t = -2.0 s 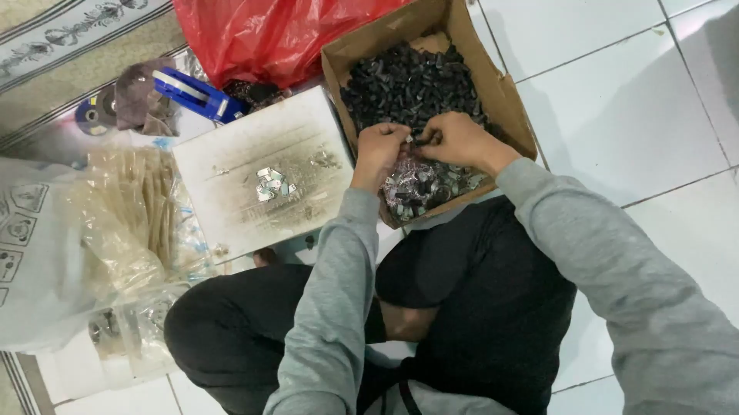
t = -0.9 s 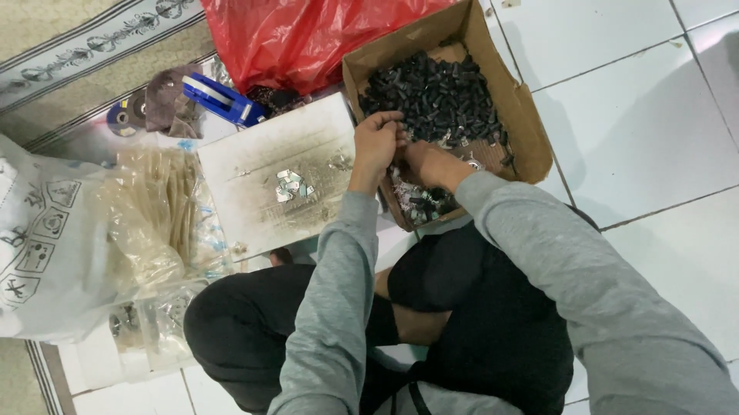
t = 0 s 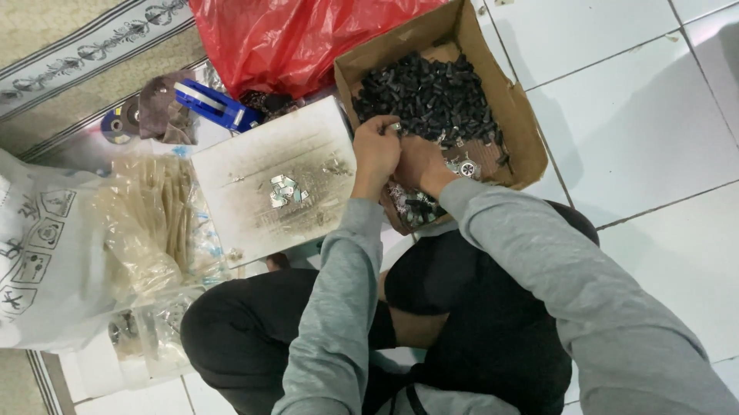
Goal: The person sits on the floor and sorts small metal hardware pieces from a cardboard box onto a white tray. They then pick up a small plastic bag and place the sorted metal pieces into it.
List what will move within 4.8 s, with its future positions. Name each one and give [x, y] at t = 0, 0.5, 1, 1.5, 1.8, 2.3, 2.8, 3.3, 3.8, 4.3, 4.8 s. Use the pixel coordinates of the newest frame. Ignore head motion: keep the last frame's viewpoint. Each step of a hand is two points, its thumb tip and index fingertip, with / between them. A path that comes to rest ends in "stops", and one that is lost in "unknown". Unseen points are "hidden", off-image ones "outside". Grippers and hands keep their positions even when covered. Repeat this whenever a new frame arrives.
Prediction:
bunch of small silver metal clips: [396, 128] [394, 130] [393, 129] [398, 131] [407, 139] [404, 157] [299, 179] hidden hidden hidden hidden
left hand: [385, 127]/[394, 119] [386, 130]/[395, 122] [388, 131]/[396, 123] [392, 134]/[396, 124] [402, 144]/[400, 134] [406, 161]/[406, 147] [293, 195]/[288, 171] [293, 183]/[295, 164] [367, 154]/[383, 144] [374, 154]/[381, 146] [414, 130]/[413, 124]
right hand: [393, 154]/[401, 161] [409, 158]/[413, 162] [404, 168]/[412, 174] [415, 148]/[411, 140] [417, 138]/[415, 128] [407, 162]/[410, 153] [319, 181]/[316, 166] [385, 139]/[382, 129] [380, 174]/[378, 156] [389, 158]/[384, 155] [437, 142]/[434, 122]

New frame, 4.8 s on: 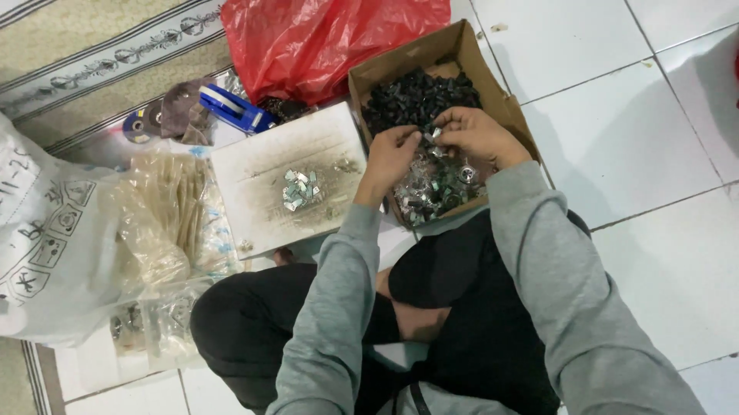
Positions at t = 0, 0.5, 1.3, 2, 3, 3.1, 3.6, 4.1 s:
bunch of small silver metal clips: [431, 135] [411, 137] hidden hidden [410, 140] [411, 139] [409, 145] [411, 149]
left hand: [418, 132]/[417, 128] [409, 126]/[420, 132] [403, 170]/[404, 175] [405, 150]/[404, 147] [404, 128]/[415, 126] [410, 129]/[417, 130] [404, 136]/[409, 135] [407, 136]/[417, 137]
right hand: [439, 144]/[437, 126] [415, 137]/[416, 126] [414, 152]/[413, 152] [432, 155]/[434, 152] [423, 136]/[419, 137] [423, 135]/[418, 137] [424, 141]/[425, 139] [425, 136]/[425, 125]

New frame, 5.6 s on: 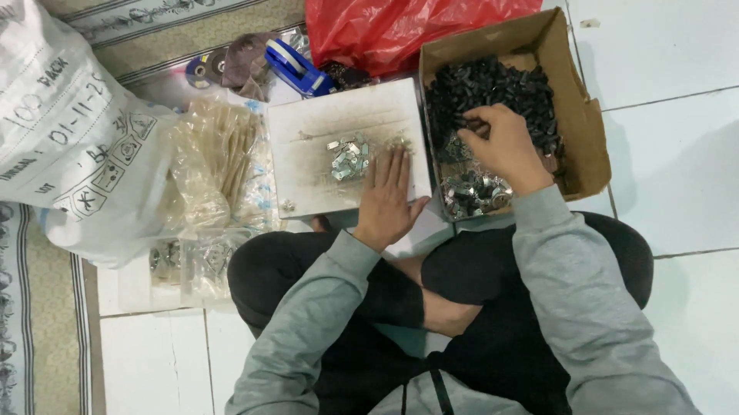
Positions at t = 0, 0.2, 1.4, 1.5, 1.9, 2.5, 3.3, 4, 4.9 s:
bunch of small silver metal clips: hidden hidden hidden hidden hidden [478, 166] hidden hidden [492, 151]
left hand: [432, 198]/[407, 154] [416, 181]/[393, 146] [465, 165]/[468, 173] [466, 170]/[470, 173] [474, 174]/[470, 172] [492, 157]/[493, 154] [464, 170]/[462, 175] [461, 161]/[460, 169] [487, 150]/[490, 163]
right hand: [465, 131]/[468, 115] [506, 131]/[509, 118] [502, 176]/[504, 172] [511, 172]/[510, 171] [510, 164]/[508, 163] [501, 157]/[497, 151] [501, 165]/[502, 171] [486, 174]/[485, 180] [498, 150]/[500, 160]

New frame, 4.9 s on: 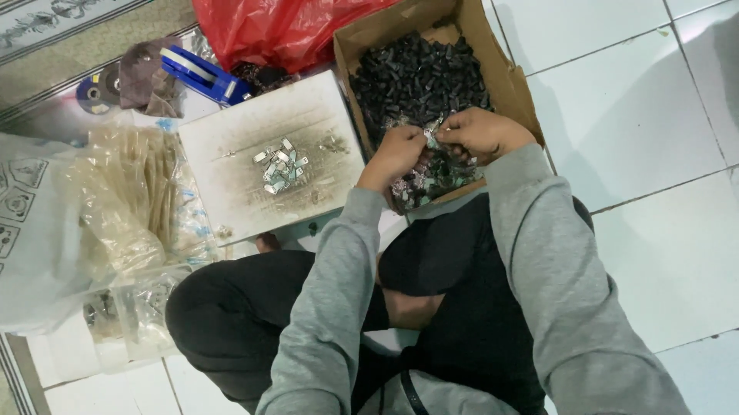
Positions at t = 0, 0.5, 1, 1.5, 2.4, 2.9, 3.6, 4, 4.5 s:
bunch of small silver metal clips: [430, 137] [422, 136] [405, 138] [277, 153] hidden hidden hidden hidden hidden
left hand: [424, 137]/[430, 149] [421, 137]/[421, 139] [410, 136]/[410, 138] [269, 165]/[274, 162] [415, 168]/[415, 174] [411, 161]/[411, 167] [407, 153]/[407, 163] [416, 165]/[416, 172] [422, 166]/[422, 169]
right hand: [435, 136]/[440, 145] [438, 148]/[445, 143] [415, 137]/[417, 140] [284, 151]/[279, 149] [452, 157]/[457, 162] [437, 169]/[444, 179] [429, 176]/[437, 182] [441, 171]/[449, 178] [487, 151]/[487, 151]

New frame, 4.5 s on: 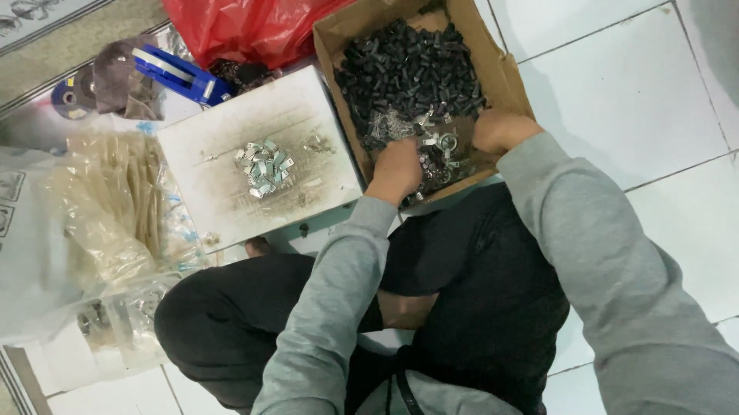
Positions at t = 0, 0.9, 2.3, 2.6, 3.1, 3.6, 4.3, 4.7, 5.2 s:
bunch of small silver metal clips: hidden hidden [427, 129] [363, 127] [251, 154] [259, 163] hidden hidden hidden
left hand: [410, 160]/[410, 162] [423, 135]/[427, 137] [425, 131]/[434, 130] [358, 126]/[367, 116] [253, 168]/[253, 145] [271, 186]/[240, 147] [424, 161]/[425, 156] [423, 159]/[421, 158] [425, 149]/[425, 147]
right hand: [477, 140]/[478, 140] [455, 152]/[458, 138] [436, 129]/[439, 134] [380, 121]/[370, 122] [265, 157]/[253, 141] [288, 156]/[269, 140] [461, 145]/[467, 152] [461, 152]/[471, 157] [458, 155]/[467, 157]

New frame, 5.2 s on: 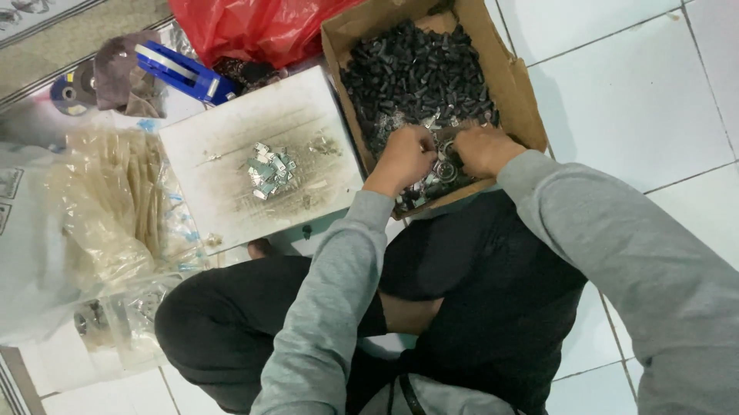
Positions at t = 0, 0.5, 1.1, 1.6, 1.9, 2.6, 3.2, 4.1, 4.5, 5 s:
bunch of small silver metal clips: hidden hidden [429, 148] [402, 120] hidden hidden [412, 145] hidden hidden hidden
left hand: [433, 152]/[432, 150] [422, 168]/[422, 175] [436, 135]/[438, 137] [401, 98]/[412, 110] [380, 93]/[391, 107] [396, 154]/[397, 163] [422, 138]/[419, 139] [414, 158]/[411, 166] [412, 171]/[413, 177] [412, 178]/[411, 183]
right hand: [465, 158]/[473, 160] [454, 148]/[451, 148] [439, 146]/[440, 144] [410, 118]/[402, 110] [427, 142]/[425, 143] [433, 140]/[435, 139] [436, 132]/[435, 144] [437, 153]/[439, 154] [441, 136]/[437, 141] [438, 128]/[434, 118]

